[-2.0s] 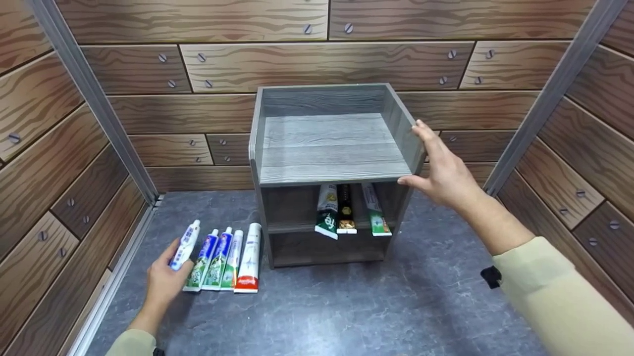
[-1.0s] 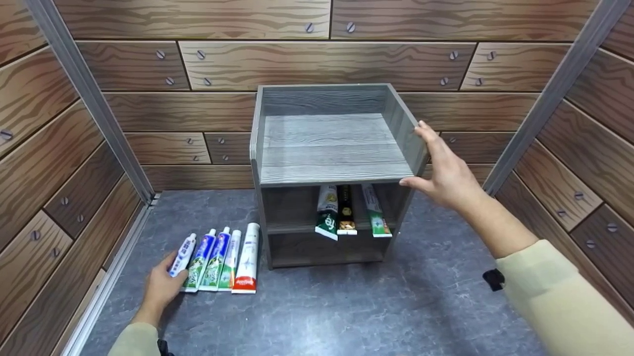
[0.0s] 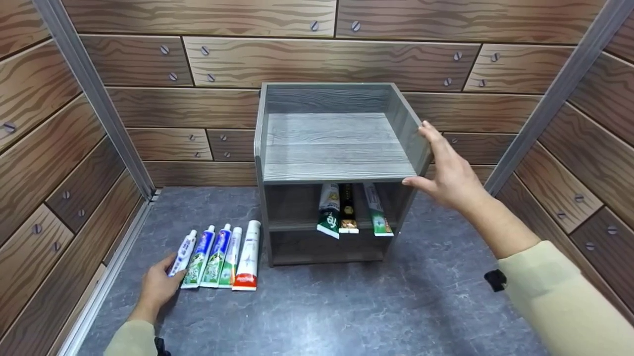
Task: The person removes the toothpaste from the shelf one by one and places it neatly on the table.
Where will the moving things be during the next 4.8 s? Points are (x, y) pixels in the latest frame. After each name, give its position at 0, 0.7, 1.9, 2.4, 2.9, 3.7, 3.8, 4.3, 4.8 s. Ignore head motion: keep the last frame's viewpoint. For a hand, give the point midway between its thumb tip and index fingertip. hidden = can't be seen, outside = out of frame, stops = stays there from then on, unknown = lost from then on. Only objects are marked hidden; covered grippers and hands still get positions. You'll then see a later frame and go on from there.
left hand: (194, 264) (191, 264) (274, 258) (313, 235) (332, 212) (339, 203) stops

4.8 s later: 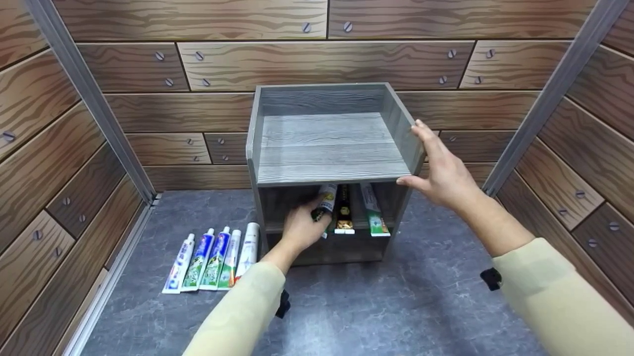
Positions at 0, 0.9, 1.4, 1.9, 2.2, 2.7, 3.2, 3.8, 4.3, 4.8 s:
white and dark green toothpaste tube: (324, 205) (322, 205) (318, 206) (318, 205) (318, 206) (317, 213) (313, 222) (305, 233) (287, 247) (266, 266)
left hand: (336, 207) (333, 206) (331, 205) (329, 208) (327, 213) (325, 222) (320, 228) (312, 238) (293, 252) (270, 270)

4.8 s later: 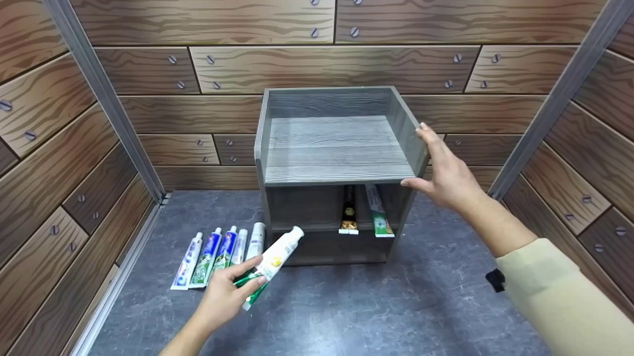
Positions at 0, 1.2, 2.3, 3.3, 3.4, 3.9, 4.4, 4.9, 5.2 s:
white and dark green toothpaste tube: (271, 264) (213, 259) (172, 243) (172, 252) (172, 252) (169, 253) (173, 257) (178, 261) (178, 261)
left hand: (276, 269) (218, 274) (180, 257) (182, 266) (183, 267) (181, 269) (179, 270) (187, 261) (206, 249)

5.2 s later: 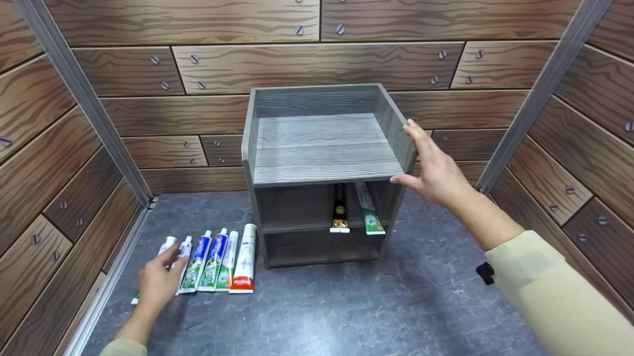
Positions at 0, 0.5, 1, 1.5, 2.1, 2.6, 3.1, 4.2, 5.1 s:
black and gold toothpaste tube: (340, 207) (340, 207) (340, 207) (340, 207) (341, 205) (340, 204) (341, 204) (337, 217) (312, 267)
left hand: (196, 253) (256, 245) (307, 230) (339, 215) (350, 209) (353, 208) (350, 209) (343, 228) (317, 277)

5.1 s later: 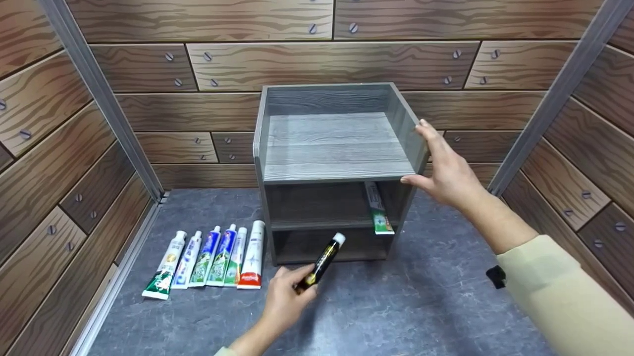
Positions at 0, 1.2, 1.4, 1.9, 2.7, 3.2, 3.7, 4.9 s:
black and gold toothpaste tube: (320, 266) (216, 265) (193, 253) (166, 243) (157, 253) (162, 253) (162, 254) (163, 264)
left hand: (325, 276) (224, 282) (204, 267) (175, 256) (164, 267) (170, 268) (169, 269) (194, 250)

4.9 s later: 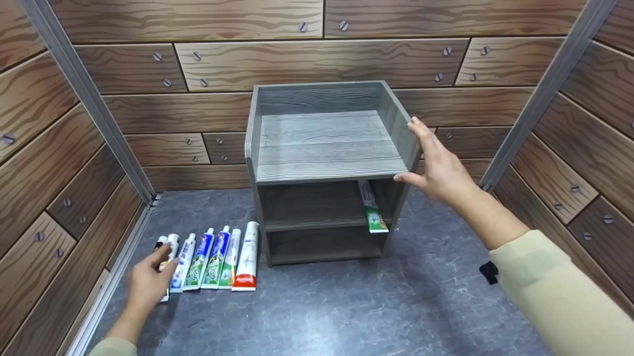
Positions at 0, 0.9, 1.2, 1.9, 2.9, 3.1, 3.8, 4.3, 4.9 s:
left hand: (187, 253) (292, 250) (320, 240) (358, 216) (385, 212) (390, 215) (381, 225) (380, 219) (365, 223)

